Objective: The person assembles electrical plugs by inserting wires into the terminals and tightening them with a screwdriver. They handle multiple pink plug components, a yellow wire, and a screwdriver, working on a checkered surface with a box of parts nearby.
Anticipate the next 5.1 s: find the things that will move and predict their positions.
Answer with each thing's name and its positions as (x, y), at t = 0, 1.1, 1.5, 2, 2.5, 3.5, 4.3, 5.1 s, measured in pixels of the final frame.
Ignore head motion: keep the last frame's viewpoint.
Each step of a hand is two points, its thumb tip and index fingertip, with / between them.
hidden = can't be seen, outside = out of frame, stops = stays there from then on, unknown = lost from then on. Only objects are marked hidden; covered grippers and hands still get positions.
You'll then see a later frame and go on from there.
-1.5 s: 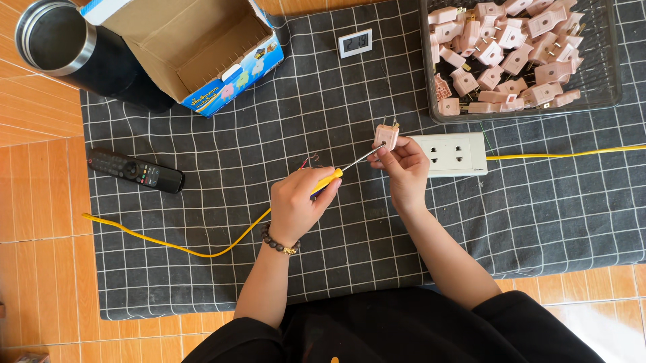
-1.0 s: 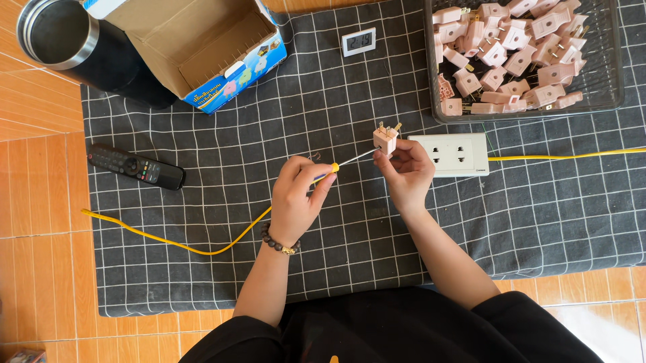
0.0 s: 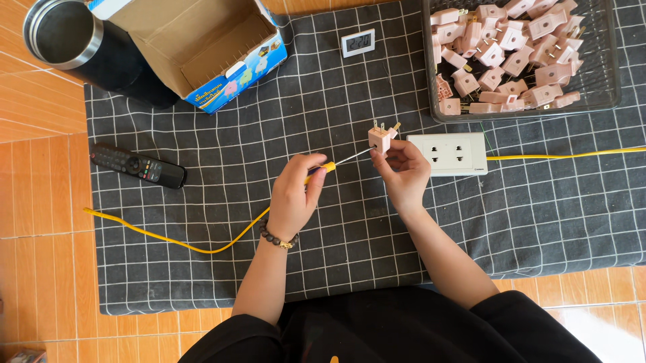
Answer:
yellow-handled screwdriver: (329, 166) (330, 163) (329, 166) (331, 169) (326, 166) (314, 156) (323, 167) (225, 78)
pink plug: (378, 139) (379, 138) (380, 139) (377, 141) (377, 139) (382, 135) (346, 169) (235, 51)
left hand: (322, 169)/(325, 159) (326, 170)/(327, 144) (318, 169)/(318, 145) (330, 177)/(337, 158) (323, 168)/(321, 143) (311, 161)/(316, 142) (345, 164)/(344, 162) (231, 62)/(222, 57)
right hand: (371, 152)/(384, 142) (373, 151)/(385, 141) (372, 152)/(384, 142) (369, 153)/(382, 142) (370, 152)/(383, 142) (377, 148)/(382, 138) (343, 180)/(341, 169) (330, 188)/(329, 172)

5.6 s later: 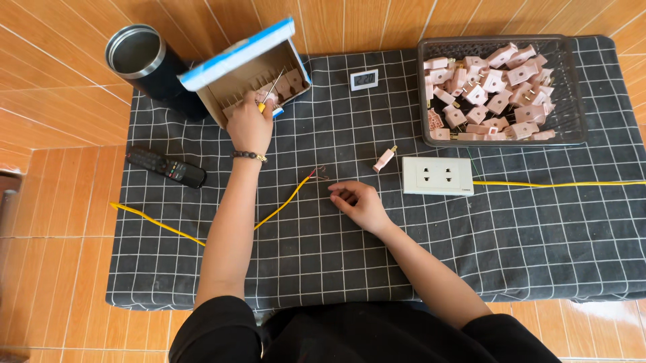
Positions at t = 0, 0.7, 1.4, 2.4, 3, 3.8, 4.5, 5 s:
yellow-handled screwdriver: (262, 105) (267, 106) hidden hidden hidden hidden (203, 11) (175, 1)
pink plug: (274, 88) (282, 102) hidden hidden hidden hidden (246, 46) (246, 46)
blue cardboard box: (254, 86) (263, 90) (265, 75) (265, 83) (267, 78) (266, 78) (262, 68) (253, 65)
left hand: (269, 102)/(258, 102) (284, 103)/(271, 94) (281, 91)/(268, 79) (235, 189)/(225, 180) (233, 194)/(225, 188) (274, 87)/(270, 84) (207, 20)/(193, 13) outside/(185, 10)
right hand: (333, 199)/(331, 188) (295, 127)/(298, 92) (306, 98)/(311, 75) (293, 103)/(307, 80) (293, 103)/(309, 73) (292, 105)/(308, 74) (295, 103)/(309, 74) (312, 89)/(304, 77)

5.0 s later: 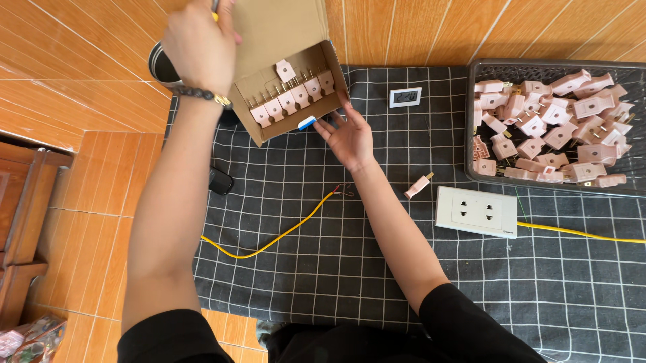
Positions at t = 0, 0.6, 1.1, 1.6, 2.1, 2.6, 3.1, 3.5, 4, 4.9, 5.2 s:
yellow-handled screwdriver: (215, 12) (214, 20) (241, 21) (267, 22) (268, 38) (256, 14) (255, 14) (273, 133) (360, 182) stops
blue cardboard box: (287, 83) (281, 80) (282, 78) (286, 83) (287, 85) (283, 78) (283, 75) (276, 69) stops
left hand: outside/(224, 21) (226, 6)/(227, 16) (203, 23)/(217, 25) (248, 37)/outside (230, 49)/outside (220, 28)/(230, 16) (211, 31)/(227, 27) (297, 114)/(286, 98) (370, 184)/(371, 164) (367, 186)/(371, 171) (365, 186)/(369, 168)
right hand: (345, 105)/(338, 91) (354, 104)/(334, 99) (353, 101)/(346, 101) (361, 103)/(361, 104) (361, 105)/(360, 102) (359, 106)/(354, 101) (358, 106)/(354, 102) (364, 104)/(365, 97) (517, 98)/(527, 82) (515, 110)/(530, 109) (514, 120)/(527, 115)

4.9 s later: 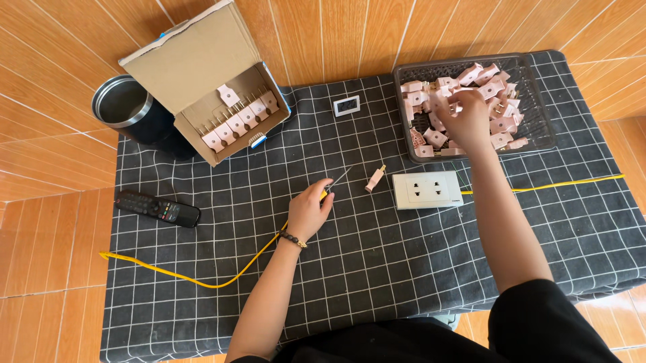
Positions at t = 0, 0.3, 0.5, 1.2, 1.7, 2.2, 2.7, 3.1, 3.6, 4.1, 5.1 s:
yellow-handled screwdriver: (325, 193) (323, 192) (322, 190) (321, 202) (294, 184) (314, 189) (308, 189) (310, 178) (318, 185) (315, 184) (321, 186)
pink plug with brass prongs: (374, 179) (374, 179) (374, 179) (341, 159) (332, 172) (331, 178) (356, 163) stops
left hand: (332, 194)/(332, 180) (330, 194)/(329, 178) (329, 194)/(328, 177) (319, 188)/(316, 171) (310, 183)/(294, 161) (323, 190)/(311, 167) (303, 181)/(302, 172) (314, 187)/(314, 172) (315, 187)/(319, 183) (311, 184)/(314, 182) (317, 192)/(318, 183)
right hand: (437, 104)/(448, 102) (438, 113)/(447, 107) (390, 167)/(386, 145) (344, 165)/(335, 151) (335, 176)/(330, 161) (332, 184)/(327, 168) (367, 151)/(342, 147) (367, 151)/(346, 142) (364, 152)/(344, 148) (361, 153)/(342, 150) (364, 159)/(354, 150)

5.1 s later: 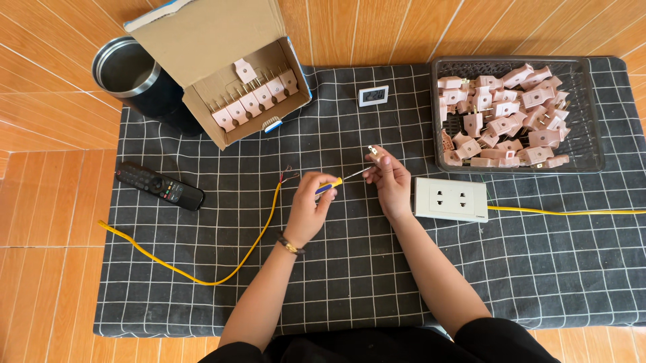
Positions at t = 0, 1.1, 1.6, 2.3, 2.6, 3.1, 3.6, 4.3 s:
left hand: (332, 189)/(333, 179) (332, 186)/(334, 181) (336, 188)/(331, 171) (326, 182)/(333, 185) (328, 185)/(329, 174) (328, 184)/(329, 176) (315, 177)/(323, 180) (330, 184)/(327, 174)
right hand: (386, 157)/(376, 146) (384, 157)/(376, 144) (386, 156)/(378, 143) (383, 157)/(374, 143) (382, 158)/(373, 144) (380, 158)/(373, 144) (369, 164)/(378, 143) (386, 155)/(365, 151)

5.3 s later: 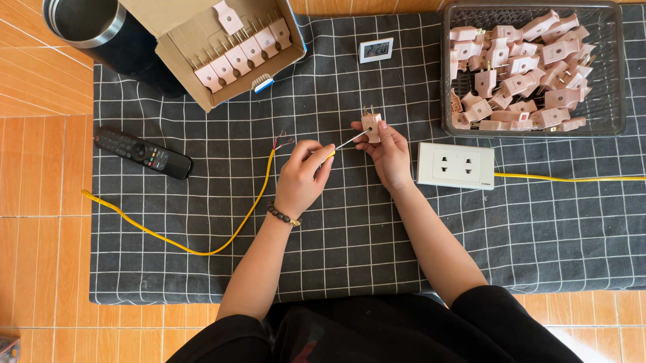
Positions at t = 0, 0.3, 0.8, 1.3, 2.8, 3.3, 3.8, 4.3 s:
yellow-handled screwdriver: (330, 153) (330, 155) (320, 152) (326, 152) (313, 140) (319, 150) (308, 159) (320, 149)
pink plug with brass prongs: (371, 127) (369, 128) (365, 127) (372, 122) (373, 130) (351, 144) (358, 143) (368, 135)
pink plug cover: hidden hidden hidden hidden hidden hidden (319, 148) (337, 168)
left hand: (329, 156)/(333, 148) (329, 159)/(333, 152) (310, 146)/(314, 147) (313, 147)/(323, 147) (307, 142)/(309, 133) (338, 159)/(331, 137) (334, 161)/(314, 134) (319, 162)/(320, 141)
right hand: (382, 122)/(364, 121) (378, 126)/(363, 119) (371, 129)/(362, 116) (378, 125)/(370, 111) (386, 124)/(362, 115) (362, 140)/(340, 134) (370, 135)/(341, 136) (378, 128)/(351, 124)

